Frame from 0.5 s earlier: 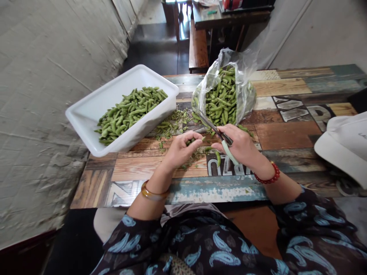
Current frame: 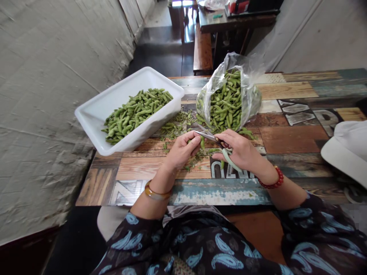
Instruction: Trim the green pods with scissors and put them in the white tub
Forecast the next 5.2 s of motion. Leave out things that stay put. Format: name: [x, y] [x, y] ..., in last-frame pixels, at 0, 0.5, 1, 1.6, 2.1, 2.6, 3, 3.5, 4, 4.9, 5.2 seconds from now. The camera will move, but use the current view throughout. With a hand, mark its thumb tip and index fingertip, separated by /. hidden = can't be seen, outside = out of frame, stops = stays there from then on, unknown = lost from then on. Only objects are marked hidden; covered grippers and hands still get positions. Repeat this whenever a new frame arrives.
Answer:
green soybean pod: [201, 142] [193, 138] [195, 140] [190, 140] [192, 141] [193, 133] [193, 138] [189, 133] hidden hidden hidden
left hand: [203, 137]/[203, 145] [201, 136]/[200, 137] [202, 136]/[199, 137] [205, 141]/[202, 138] [206, 143]/[206, 141] [198, 135]/[193, 134] [203, 139]/[196, 137] [191, 132]/[188, 132] [199, 146]/[197, 146] [202, 139]/[199, 136] [206, 143]/[204, 139]
right hand: [212, 158]/[211, 139] [213, 156]/[211, 141] [214, 155]/[212, 140] [213, 155]/[211, 141] [214, 156]/[212, 142] [215, 152]/[216, 136] [211, 156]/[211, 140] [214, 152]/[214, 139] [217, 148]/[217, 135] [212, 157]/[212, 139] [211, 160]/[210, 141]

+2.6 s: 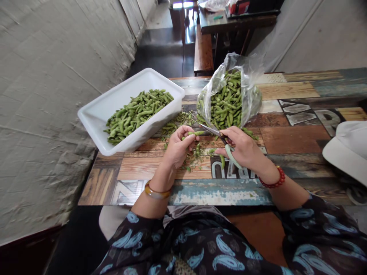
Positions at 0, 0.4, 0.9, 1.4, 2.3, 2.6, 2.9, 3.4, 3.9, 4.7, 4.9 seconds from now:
scissors with pale green handles: [221, 137] [218, 140] [219, 138] [224, 137] [218, 141] [217, 144] [217, 144] [218, 140] [218, 139] [217, 144] [217, 144]
green soybean pod: hidden hidden hidden hidden [189, 139] [190, 141] [191, 141] [200, 142] [195, 135] [192, 141] [192, 142]
left hand: [198, 136]/[193, 135] [204, 139]/[196, 138] [192, 133]/[189, 132] [199, 146]/[198, 146] [202, 139]/[199, 136] [206, 143]/[204, 139] [207, 144]/[205, 140] [203, 139]/[200, 141] [197, 137]/[193, 135] [206, 142]/[201, 141] [205, 142]/[203, 142]
right hand: [215, 152]/[216, 137] [212, 156]/[212, 140] [215, 152]/[215, 139] [218, 148]/[218, 135] [213, 158]/[212, 140] [212, 160]/[211, 142] [212, 159]/[210, 143] [213, 154]/[213, 141] [212, 156]/[212, 139] [212, 159]/[208, 141] [212, 159]/[209, 141]

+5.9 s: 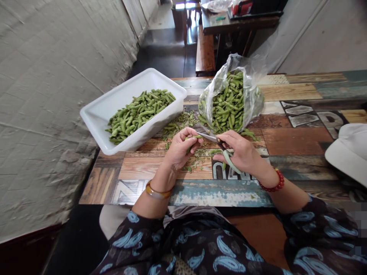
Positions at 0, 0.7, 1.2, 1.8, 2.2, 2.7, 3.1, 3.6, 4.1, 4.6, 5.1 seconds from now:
green soybean pod: hidden hidden hidden [191, 147] [196, 140] [190, 139] [193, 142] [194, 142] [192, 136] [193, 140] [194, 139]
left hand: [200, 139]/[195, 137] [202, 140]/[197, 138] [195, 137]/[191, 134] [191, 144]/[191, 144] [196, 143]/[195, 144] [204, 140]/[199, 141] [209, 142]/[206, 144] [210, 144]/[209, 142] [202, 137]/[197, 137] [206, 141]/[200, 140] [206, 141]/[199, 141]
right hand: [213, 158]/[213, 140] [214, 157]/[213, 140] [215, 153]/[216, 139] [218, 152]/[218, 138] [218, 152]/[217, 138] [214, 159]/[212, 141] [213, 160]/[210, 141] [212, 161]/[211, 143] [214, 156]/[215, 139] [212, 160]/[211, 142] [213, 157]/[212, 143]

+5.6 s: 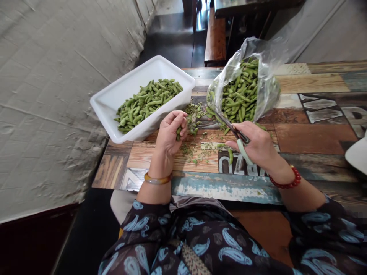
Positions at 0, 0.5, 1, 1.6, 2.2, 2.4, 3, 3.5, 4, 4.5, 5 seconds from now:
scissors with pale green handles: [235, 131] [236, 129] [226, 134] [224, 140] [229, 131] [227, 133] [225, 137] [226, 139] [227, 138] [239, 138] [254, 127]
green soybean pod: hidden hidden [197, 132] [198, 136] [200, 127] [197, 125] [200, 132] [201, 132] [198, 131] [150, 102] hidden
left hand: [185, 114]/[183, 118] [194, 132]/[195, 132] [212, 135]/[208, 137] [215, 141]/[210, 140] [206, 129]/[200, 127] [204, 127]/[198, 126] [216, 133]/[206, 133] [215, 134]/[206, 133] [212, 134]/[204, 132] [158, 87]/[152, 89] [197, 113]/[197, 113]
right hand: [226, 143]/[227, 128] [227, 142]/[229, 126] [221, 151]/[219, 132] [222, 151]/[217, 138] [223, 145]/[224, 131] [221, 149]/[222, 133] [218, 151]/[219, 136] [221, 148]/[220, 137] [222, 149]/[222, 142] [228, 143]/[227, 133] [242, 137]/[239, 119]

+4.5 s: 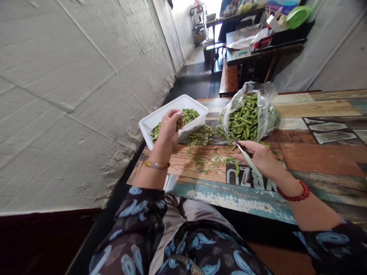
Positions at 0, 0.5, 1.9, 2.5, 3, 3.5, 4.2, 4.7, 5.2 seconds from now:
scissors with pale green handles: [243, 150] [252, 141] [239, 145] [235, 149] [239, 145] [234, 147] [245, 141] [242, 143] [247, 141]
curved green soybean pod: [237, 167] [237, 167] [237, 167] [237, 167] [237, 167] [237, 167] [237, 167] [236, 160] [230, 152]
left hand: [185, 114]/[181, 115] [209, 130]/[209, 130] [227, 142]/[226, 145] [228, 147]/[231, 150] [222, 142]/[222, 143] [224, 144]/[222, 143] [227, 146]/[227, 149] [233, 162]/[233, 162] [226, 148]/[228, 150]
right hand: [233, 153]/[233, 146] [242, 148]/[241, 135] [235, 158]/[234, 144] [229, 165]/[228, 148] [232, 158]/[234, 144] [229, 162]/[229, 146] [236, 150]/[238, 138] [235, 151]/[235, 140] [236, 149]/[239, 137]

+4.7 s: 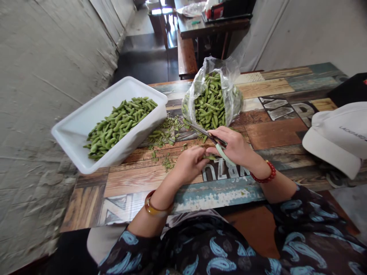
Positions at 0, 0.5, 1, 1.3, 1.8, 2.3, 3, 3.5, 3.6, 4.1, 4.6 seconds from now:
scissors with pale green handles: [213, 138] [217, 135] [214, 136] [211, 138] [205, 145] [204, 147] [205, 147] [206, 142] stops
curved green soybean pod: [210, 158] [201, 152] [191, 144] [185, 139] [183, 146] [181, 147] [183, 147] [182, 142] stops
left hand: [207, 160]/[207, 161] [197, 146]/[199, 147] [198, 152]/[198, 153] [190, 141]/[185, 143] [197, 145]/[198, 144] [196, 144]/[196, 147] [197, 145]/[194, 149] [187, 141]/[185, 141] stops
right hand: [207, 149]/[205, 136] [208, 146]/[208, 131] [207, 148]/[207, 134] [206, 155]/[204, 138] [203, 162]/[198, 144] [202, 163]/[197, 145] [202, 160]/[199, 147] [203, 158]/[200, 140] stops

